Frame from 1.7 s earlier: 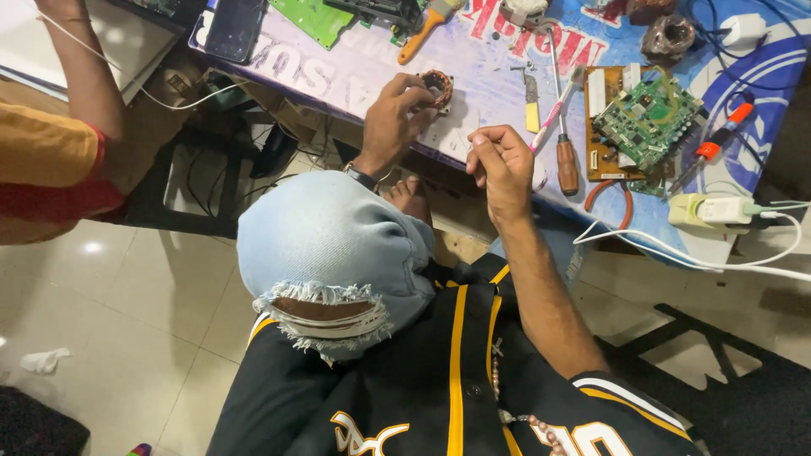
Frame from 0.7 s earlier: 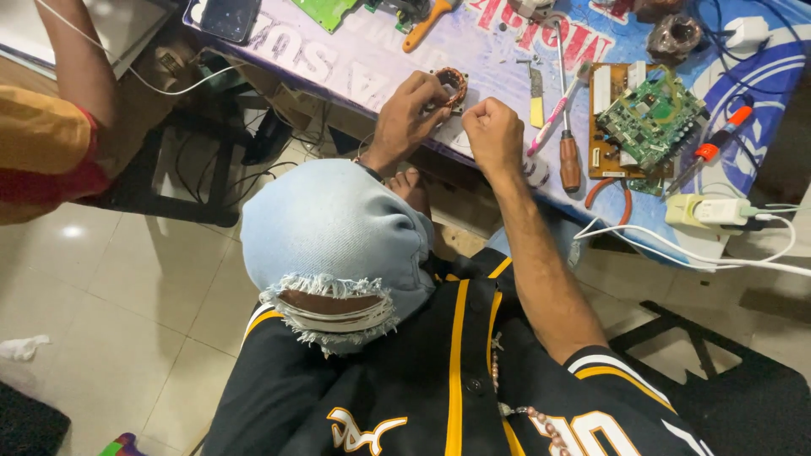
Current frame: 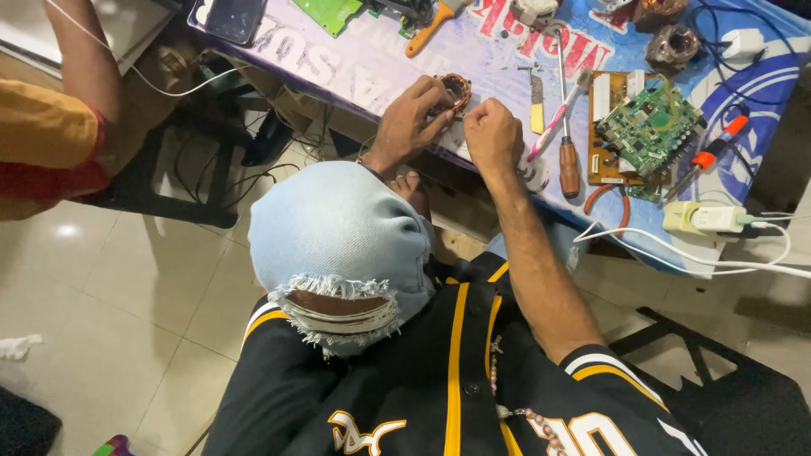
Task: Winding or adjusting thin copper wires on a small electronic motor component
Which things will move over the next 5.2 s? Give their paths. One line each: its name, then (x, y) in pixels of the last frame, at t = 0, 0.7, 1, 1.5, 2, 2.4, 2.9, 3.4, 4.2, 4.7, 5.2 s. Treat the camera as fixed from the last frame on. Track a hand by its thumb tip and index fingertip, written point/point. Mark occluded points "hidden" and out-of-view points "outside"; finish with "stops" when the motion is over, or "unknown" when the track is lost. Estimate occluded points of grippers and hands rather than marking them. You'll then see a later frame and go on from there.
left hand: (455, 110)/(451, 103) (452, 86)/(456, 88) (455, 91)/(450, 96) (442, 88)/(437, 97) (457, 83)/(453, 88) (472, 106)/(470, 108) (489, 108)/(475, 118) (494, 78)/(486, 94) (498, 85)/(489, 97) (465, 56)/(458, 70) (452, 86)/(454, 91)
right hand: (476, 117)/(472, 124) (460, 108)/(467, 113) (457, 107)/(467, 115) (460, 119)/(465, 120) (470, 121)/(468, 123) (487, 112)/(487, 111) (490, 116)/(489, 115) (499, 111)/(492, 114) (493, 110)/(486, 109) (504, 106)/(506, 111) (479, 126)/(473, 127)

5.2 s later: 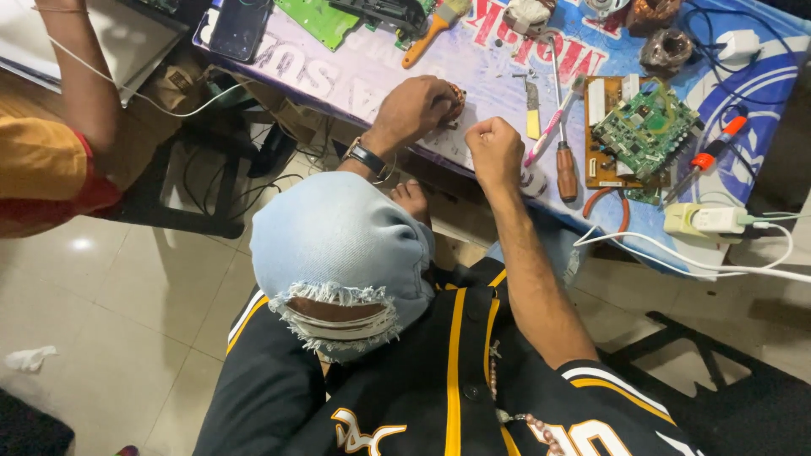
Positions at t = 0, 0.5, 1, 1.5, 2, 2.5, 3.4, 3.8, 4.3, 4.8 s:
left hand: (449, 98)/(451, 103) (448, 101)/(448, 103) (450, 101)/(448, 104) (450, 101)/(445, 106) (450, 102)/(451, 102) (447, 101)/(447, 115) (449, 93)/(457, 100) (462, 79)/(467, 77) (484, 98)/(485, 98) (484, 88)/(486, 87)
right hand: (476, 136)/(471, 137) (471, 138)/(466, 139) (470, 135)/(467, 137) (467, 130)/(469, 138) (464, 131)/(466, 138) (467, 125)/(463, 126) (466, 131)/(472, 125) (461, 130)/(462, 126) (462, 126)/(466, 115) (472, 105)/(460, 115)

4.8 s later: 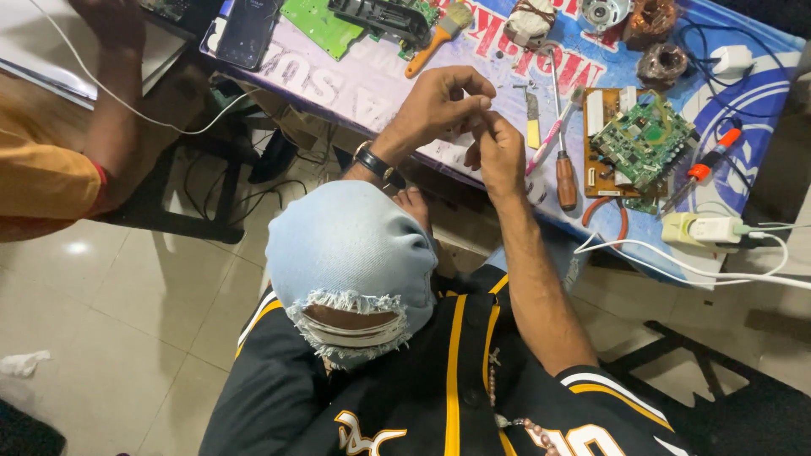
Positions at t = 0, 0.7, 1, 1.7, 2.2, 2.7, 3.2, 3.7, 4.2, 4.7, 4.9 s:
left hand: (487, 98)/(489, 97) (454, 130)/(461, 116) (453, 131)/(461, 117) (453, 131)/(456, 124) (454, 132)/(458, 120) (482, 127)/(483, 111) (475, 121)/(468, 124) (474, 105)/(469, 112) (454, 124)/(461, 119) stops
right hand: (475, 113)/(463, 123) (518, 106)/(497, 138) (495, 116)/(481, 129) (465, 136)/(455, 143) (479, 138)/(466, 139) (478, 135)/(477, 150) (470, 136)/(468, 125) (490, 130)/(486, 128) (476, 143)/(476, 147) stops

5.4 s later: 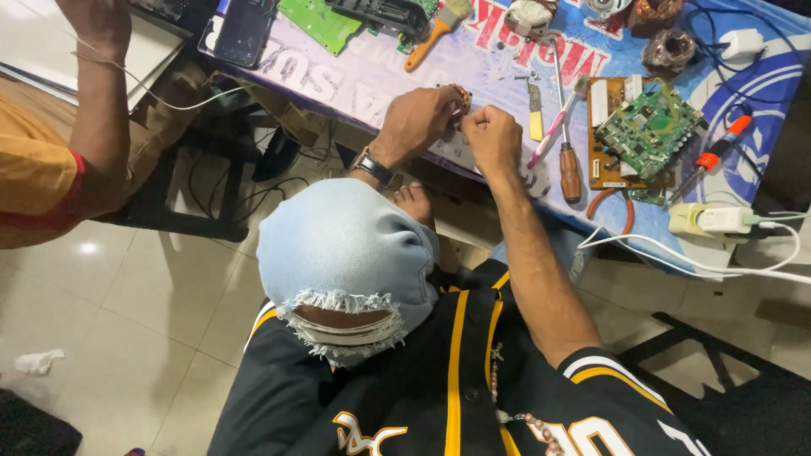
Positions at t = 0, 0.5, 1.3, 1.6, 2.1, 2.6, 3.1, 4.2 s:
left hand: (453, 109)/(457, 108) (457, 109)/(464, 105) (480, 77)/(481, 74) (478, 80)/(481, 66) (455, 117)/(462, 107) (455, 122)/(458, 112) (450, 117)/(452, 109) (449, 114)/(450, 108)
right hand: (466, 122)/(465, 128) (466, 124)/(467, 126) (478, 103)/(476, 88) (477, 93)/(468, 101) (494, 86)/(477, 94) (489, 109)/(476, 111) (468, 134)/(457, 131) (462, 144)/(451, 139)

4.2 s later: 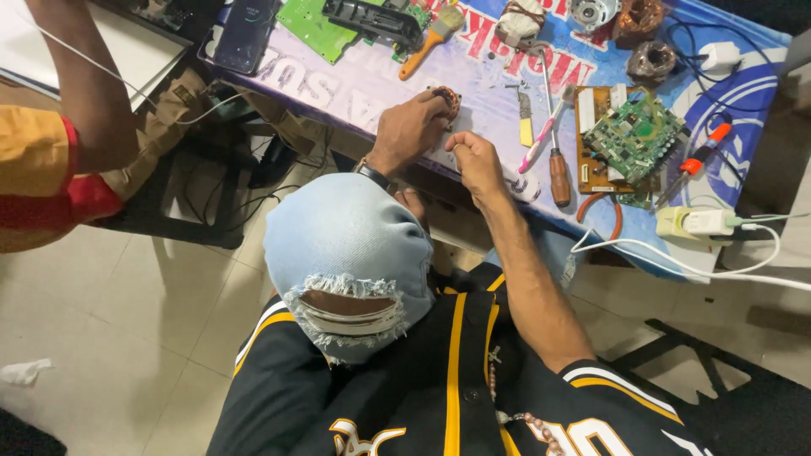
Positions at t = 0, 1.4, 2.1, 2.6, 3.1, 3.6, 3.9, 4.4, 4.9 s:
left hand: (445, 120)/(446, 114) (441, 116)/(445, 109) (444, 118)/(441, 113) (441, 114)/(444, 108) (441, 113)/(444, 108) (443, 115)/(444, 109) (442, 116)/(446, 110) (442, 116)/(443, 108) (440, 123)/(450, 97)
right hand: (458, 149)/(447, 144) (467, 186)/(458, 183) (460, 136)/(448, 137) (475, 149)/(472, 156) (469, 159)/(465, 159) (460, 164)/(448, 160) (456, 167)/(450, 174) (469, 182)/(461, 183) (478, 159)/(474, 161)

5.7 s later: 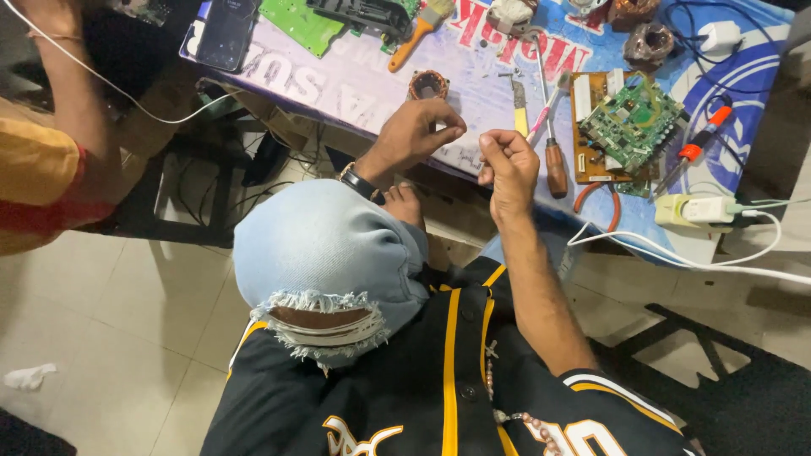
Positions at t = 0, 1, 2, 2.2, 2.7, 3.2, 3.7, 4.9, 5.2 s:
left hand: (466, 131)/(466, 126) (462, 121)/(466, 115) (429, 94)/(437, 95) (429, 93)/(435, 97) (431, 93)/(436, 96) (427, 89)/(435, 95) (451, 81)/(452, 78) (436, 101)/(429, 117) (425, 94)/(422, 110)
right hand: (484, 136)/(485, 135) (458, 133)/(451, 137) (444, 118)/(440, 121) (443, 121)/(436, 122) (443, 119)/(440, 123) (443, 114)/(442, 116) (460, 104)/(459, 107) (447, 113)/(442, 112) (448, 112)/(446, 114)

